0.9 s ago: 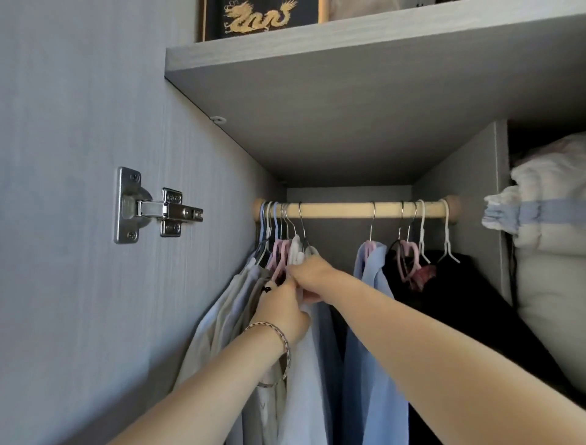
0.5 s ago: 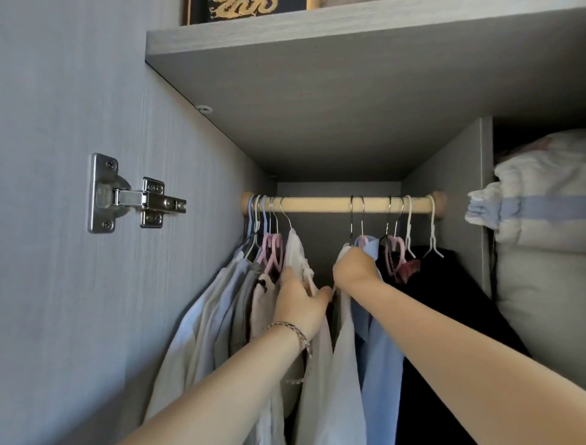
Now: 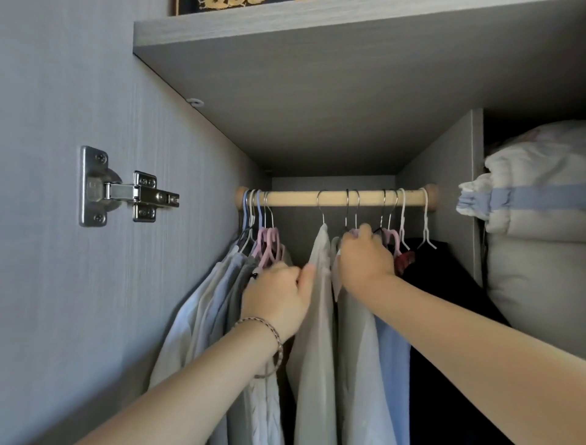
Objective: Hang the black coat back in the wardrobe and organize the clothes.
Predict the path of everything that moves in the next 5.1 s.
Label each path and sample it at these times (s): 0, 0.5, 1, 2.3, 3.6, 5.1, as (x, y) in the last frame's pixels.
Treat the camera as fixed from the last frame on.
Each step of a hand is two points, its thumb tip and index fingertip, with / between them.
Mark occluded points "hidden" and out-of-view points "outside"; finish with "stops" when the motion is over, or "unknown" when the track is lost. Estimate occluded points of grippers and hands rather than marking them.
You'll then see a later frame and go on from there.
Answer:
white shirt: (363, 376) (363, 367) (363, 367) (363, 367) (363, 367) (406, 354)
cream blouse: (316, 358) (327, 350) (341, 353) stops
white knit cardigan with black bow: (264, 395) (277, 387) (315, 369) (330, 371) stops
dark gray top on pink hanger: (236, 307) (236, 307) (236, 307) (316, 338) (322, 361) (322, 301)
gray T-shirt on blue hanger: (220, 317) (220, 317) (220, 317) (220, 317) (273, 348) (275, 337)
lavender shirt on white hanger: (207, 317) (207, 317) (207, 317) (204, 404) (241, 358) hidden
left hand: (309, 259)/(302, 281) (271, 283)/(275, 279) (320, 290)/(319, 293) (248, 267)/(239, 245) (249, 273)/(248, 284) (323, 200)/(340, 187)
right hand: (343, 254)/(346, 238) (330, 262)/(326, 250) (373, 252)/(373, 240) (322, 253)/(319, 240) (272, 261)/(281, 254) (354, 258)/(355, 243)

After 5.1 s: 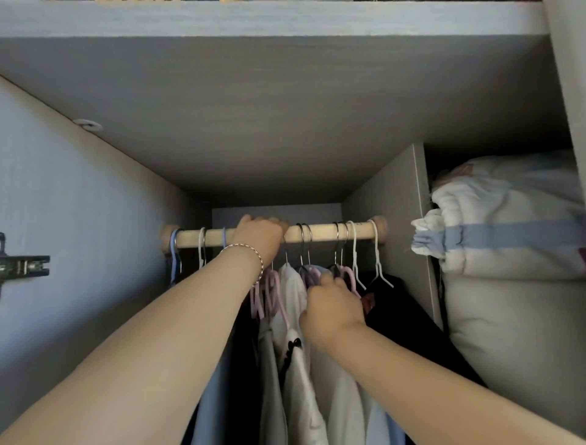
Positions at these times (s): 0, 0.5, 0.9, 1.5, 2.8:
white shirt: (375, 420) outside outside outside hidden
left hand: (269, 237)/(286, 221) (276, 269)/(269, 267) outside unknown
right hand: (307, 305)/(306, 285) (309, 349)/(312, 324) outside unknown

